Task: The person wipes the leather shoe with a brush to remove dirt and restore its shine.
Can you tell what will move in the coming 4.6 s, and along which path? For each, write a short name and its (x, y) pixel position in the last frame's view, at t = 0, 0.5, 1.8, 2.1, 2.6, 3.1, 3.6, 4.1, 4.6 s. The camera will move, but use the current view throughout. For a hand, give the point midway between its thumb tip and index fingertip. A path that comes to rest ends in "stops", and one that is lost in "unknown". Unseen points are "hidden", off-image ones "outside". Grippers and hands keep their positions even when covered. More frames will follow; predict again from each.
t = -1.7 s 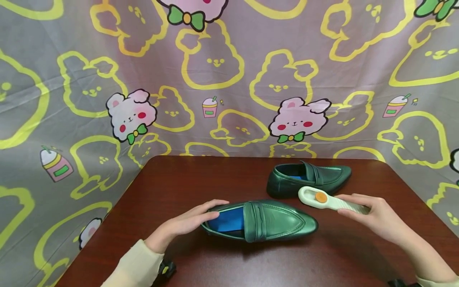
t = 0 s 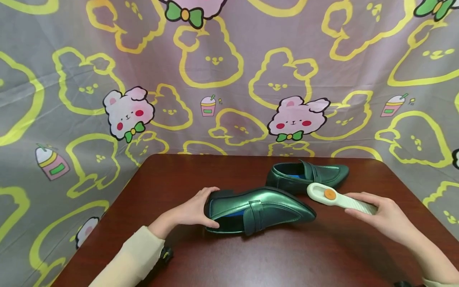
pale green shoe brush: (341, 199) (339, 201) (294, 186) (276, 184) (253, 198) (250, 187) (246, 178) (242, 203) (252, 195)
left hand: (219, 207) (216, 212) (224, 201) (227, 197) (230, 192) (228, 194) (227, 198) stops
right hand: (346, 204) (345, 204) (301, 190) (284, 187) (259, 200) (256, 190) (251, 184) (249, 205) (257, 198)

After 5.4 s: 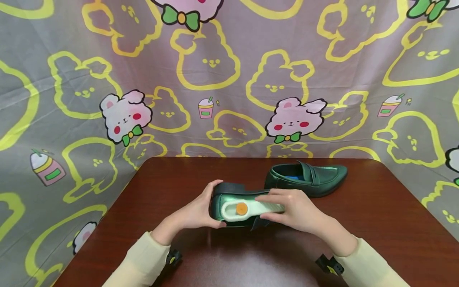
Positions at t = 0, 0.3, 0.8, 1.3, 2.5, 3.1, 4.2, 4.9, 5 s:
green leather loafer: (257, 219) (259, 211) (258, 220) (260, 213) (262, 210) (260, 200) (261, 208) stops
pale green shoe brush: (252, 209) (261, 193) (255, 211) (263, 201) (269, 193) (261, 211) (282, 191) (290, 189) (286, 201)
right hand: (259, 208) (267, 197) (262, 210) (269, 203) (276, 197) (267, 211) (287, 195) (295, 195) (292, 204)

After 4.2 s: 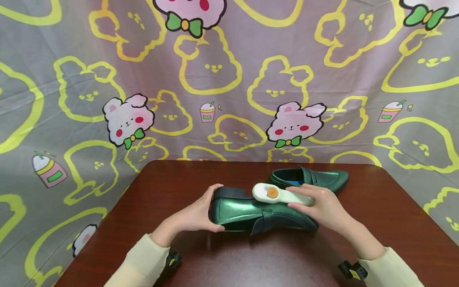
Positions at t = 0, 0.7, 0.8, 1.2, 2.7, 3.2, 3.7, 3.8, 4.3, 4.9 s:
pale green shoe brush: (283, 196) (291, 194) (287, 206) (287, 208) (293, 221) (308, 204) (314, 204) (319, 201) (309, 219) (322, 209)
right hand: (288, 200) (295, 199) (292, 209) (293, 212) (298, 224) (313, 209) (320, 209) (323, 208) (314, 222) (327, 214)

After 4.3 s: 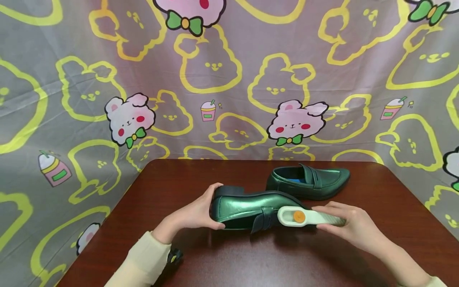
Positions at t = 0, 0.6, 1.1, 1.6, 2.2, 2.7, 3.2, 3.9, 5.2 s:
pale green shoe brush: (310, 218) (323, 207) (327, 204) (319, 212) (323, 219) (337, 205) (334, 219) (334, 225) (335, 202)
right hand: (315, 221) (328, 213) (333, 209) (326, 215) (329, 223) (343, 211) (341, 224) (342, 228) (341, 206)

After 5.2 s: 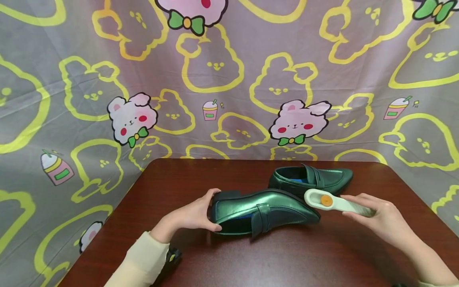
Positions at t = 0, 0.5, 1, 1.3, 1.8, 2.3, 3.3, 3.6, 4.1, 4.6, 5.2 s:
green leather loafer: (262, 212) (262, 218) (261, 218) (260, 217) (262, 211) (261, 206) (260, 212) (250, 210) (230, 190) (217, 182) (225, 173)
left hand: (221, 210) (218, 213) (216, 211) (217, 210) (223, 202) (227, 206) (215, 212) (208, 207) (192, 191) (181, 184) (197, 174)

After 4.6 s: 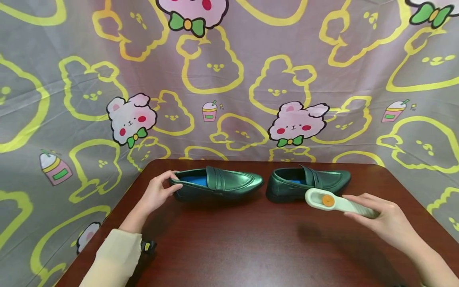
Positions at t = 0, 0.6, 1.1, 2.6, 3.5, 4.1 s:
green leather loafer: (216, 183) (224, 174) (253, 173) (268, 169) stops
pale green shoe brush: (340, 204) (341, 204) (339, 205) (338, 204) (332, 204) (326, 213)
left hand: (179, 185) (196, 175) (226, 172) (236, 164) (201, 191) (199, 198)
right hand: (346, 208) (348, 209) (345, 209) (344, 207) (341, 211) (334, 216)

